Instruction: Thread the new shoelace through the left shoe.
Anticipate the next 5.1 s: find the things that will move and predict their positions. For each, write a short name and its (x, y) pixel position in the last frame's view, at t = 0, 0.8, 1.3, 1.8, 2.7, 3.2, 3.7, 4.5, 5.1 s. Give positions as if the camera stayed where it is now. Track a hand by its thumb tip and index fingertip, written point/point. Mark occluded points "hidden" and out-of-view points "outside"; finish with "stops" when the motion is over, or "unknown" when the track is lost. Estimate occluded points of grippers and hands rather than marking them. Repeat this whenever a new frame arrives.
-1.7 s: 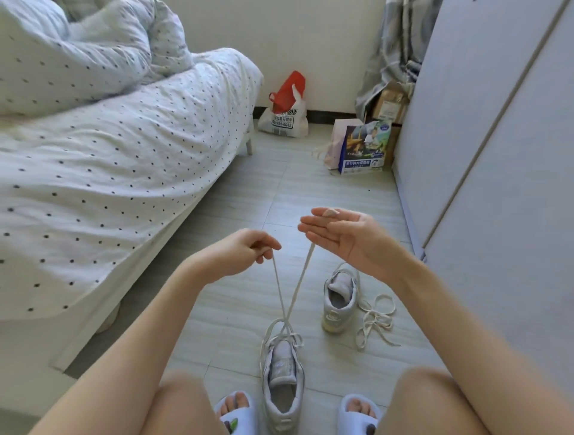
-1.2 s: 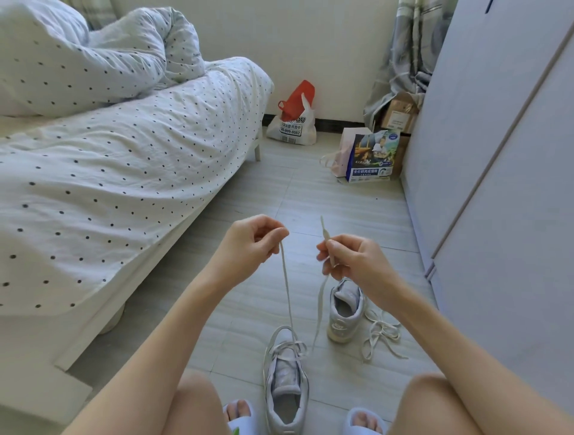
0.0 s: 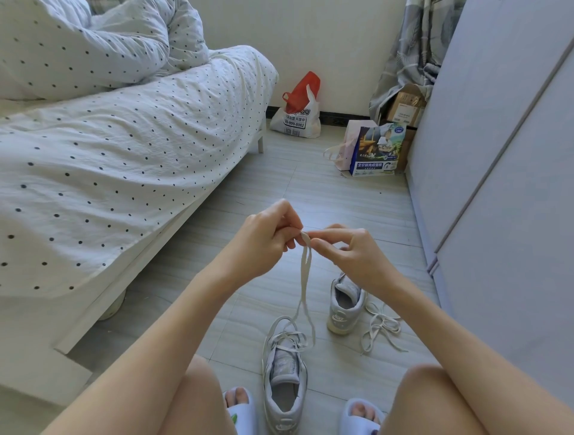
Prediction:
white sneaker: (285, 375) (285, 375) (285, 375) hidden (366, 291) (322, 348) (303, 283) (284, 317) (282, 321)
flat white shoelace: (305, 278) (319, 289) (303, 230) (327, 115) (337, 146) (319, 210) (289, 190) (297, 286) (296, 321)
left hand: (291, 228)/(296, 233) (303, 225)/(307, 228) (300, 125)/(309, 124) outside (262, 4)/outside (275, 98)/(282, 92) (270, 71)/(279, 70) (246, 260)/(256, 257) (274, 322)/(267, 324)
right hand: (307, 240)/(299, 234) (304, 236)/(301, 238) (303, 140)/(294, 147) outside (336, 15)/(329, 38) (315, 105)/(312, 129) (278, 157)/(267, 164) (317, 290)/(328, 301) (299, 307)/(302, 304)

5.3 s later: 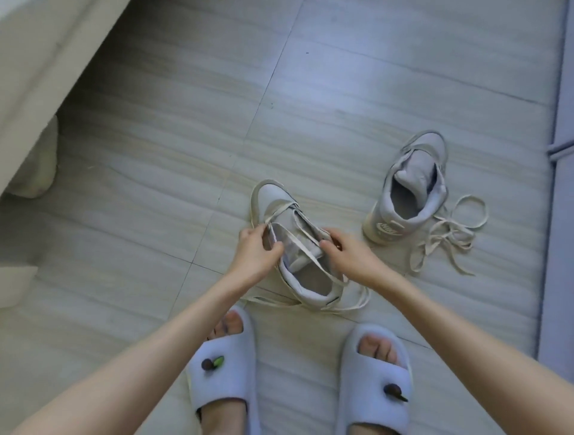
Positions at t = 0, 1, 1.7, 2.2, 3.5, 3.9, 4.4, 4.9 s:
white sneaker: (297, 246) (302, 308) (304, 308) (303, 309) (304, 308) (304, 311) (305, 314) (306, 321)
flat white shoelace: (314, 260) (308, 278) (305, 277) (309, 276) (306, 274) (308, 278) stops
left hand: (279, 240)/(273, 226) (289, 263)/(287, 265) (289, 257)/(289, 258) (297, 273)/(291, 274) (294, 254)/(299, 254) (299, 257)/(304, 259) (301, 262)/(302, 260) (300, 274)/(303, 265)
right hand: (320, 242)/(311, 237) (300, 291)/(304, 279) (308, 292)/(295, 279) (311, 294)/(300, 285) (318, 287)/(303, 277) (320, 296)/(299, 281) (323, 296)/(302, 280) (322, 301)/(307, 282)

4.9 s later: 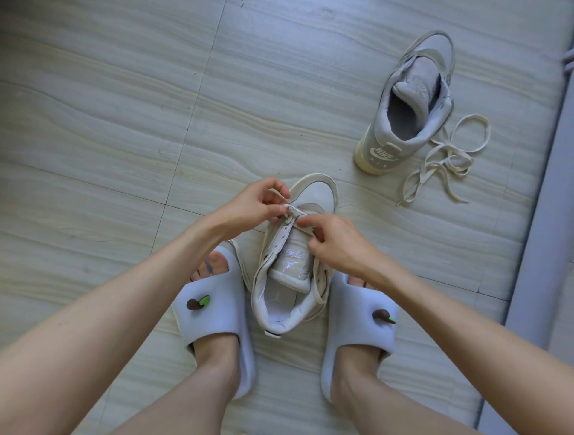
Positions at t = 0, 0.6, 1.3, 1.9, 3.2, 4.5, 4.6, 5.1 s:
white sneaker: (293, 257) (292, 256) (293, 264) (295, 247) stops
flat white shoelace: (293, 213) (297, 208) (300, 228) (295, 215) (530, 5) hidden hidden hidden
left hand: (285, 209)/(288, 198) (281, 211)/(292, 191) (287, 233)/(281, 228) (274, 227)/(269, 230) (491, 197)/(501, 90) unknown
right hand: (310, 235)/(294, 217) (303, 226)/(287, 213) (310, 244)/(290, 223) (305, 244)/(294, 225) unknown

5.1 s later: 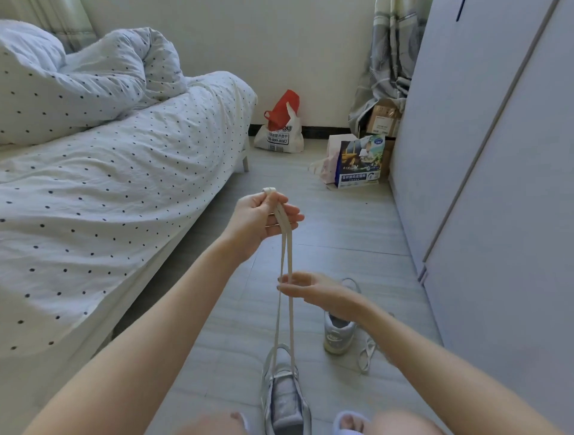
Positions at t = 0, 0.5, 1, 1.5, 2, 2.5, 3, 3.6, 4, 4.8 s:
flat white shoelace: (286, 269) (281, 358) (286, 375) (287, 362) (308, 311) (313, 338) (291, 370) (295, 373) (309, 382) (279, 380)
left hand: (275, 193)/(287, 204) (255, 349)/(251, 364) (274, 369)/(267, 366) (283, 324)/(282, 337) (309, 287)/(312, 295) (314, 319)/(322, 324) (285, 381)/(284, 375) (278, 372)/(283, 372) (292, 375)/(295, 374) (251, 388)/(252, 372)
right hand: (279, 287)/(276, 285) (302, 335)/(302, 340) (302, 365)/(306, 357) (302, 348)/(303, 350) (337, 252)/(333, 255) (314, 265)/(309, 268) (294, 371)/(291, 361) (301, 364)/(300, 365) (344, 371)/(359, 387) (297, 378)/(299, 376)

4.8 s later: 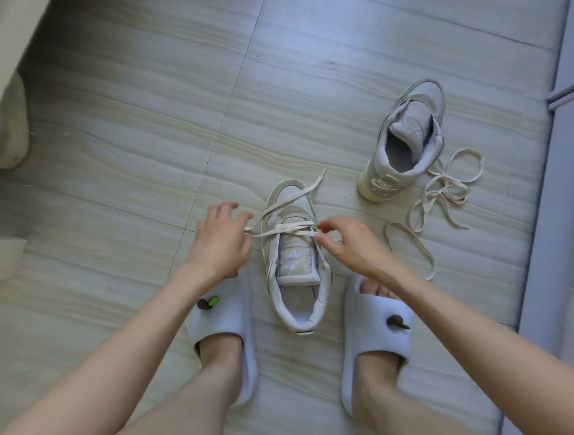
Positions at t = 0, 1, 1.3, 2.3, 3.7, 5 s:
white sneaker: (296, 257) (296, 257) (311, 242) (315, 241) (315, 241) (309, 258)
flat white shoelace: (287, 229) (304, 232) (312, 215) (317, 194) (321, 192) (318, 207)
left hand: (245, 235)/(248, 212) (261, 232)/(257, 232) (265, 227)/(265, 223) (241, 210)/(239, 214) (286, 202)/(284, 206) (297, 238)/(300, 234)
right hand: (315, 233)/(316, 227) (343, 231)/(346, 240) (355, 221)/(358, 229) (376, 171)/(359, 172) (353, 187)/(350, 170) (302, 236)/(291, 234)

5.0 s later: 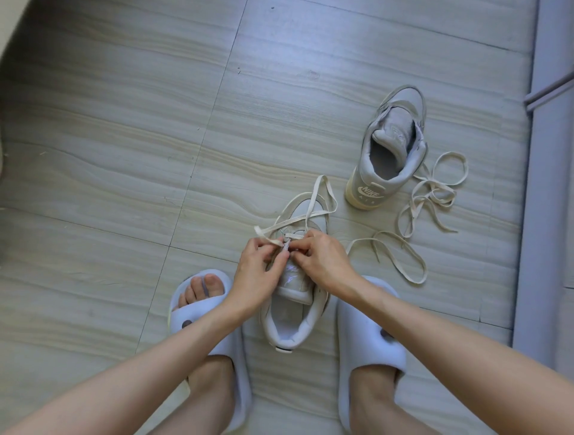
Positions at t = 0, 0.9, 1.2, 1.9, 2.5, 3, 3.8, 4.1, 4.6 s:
flat white shoelace: (305, 218) (304, 220) (306, 221) (314, 252) (307, 251) (305, 247) (307, 246) (288, 241) (282, 239)
left hand: (285, 251)/(288, 246) (279, 249)/(285, 247) (278, 248)/(280, 236) (274, 254)/(283, 244) (261, 234)/(250, 248) (235, 230)/(234, 246) (260, 240)/(264, 249) (263, 233)/(267, 242) (261, 225)/(266, 232)
right hand: (290, 249)/(280, 246) (285, 245)/(281, 242) (296, 245)/(294, 250) (374, 234)/(383, 233) (365, 244)/(374, 264) (398, 224)/(411, 242) (352, 255)/(357, 258) (292, 242)/(305, 248) (292, 245)/(279, 241)

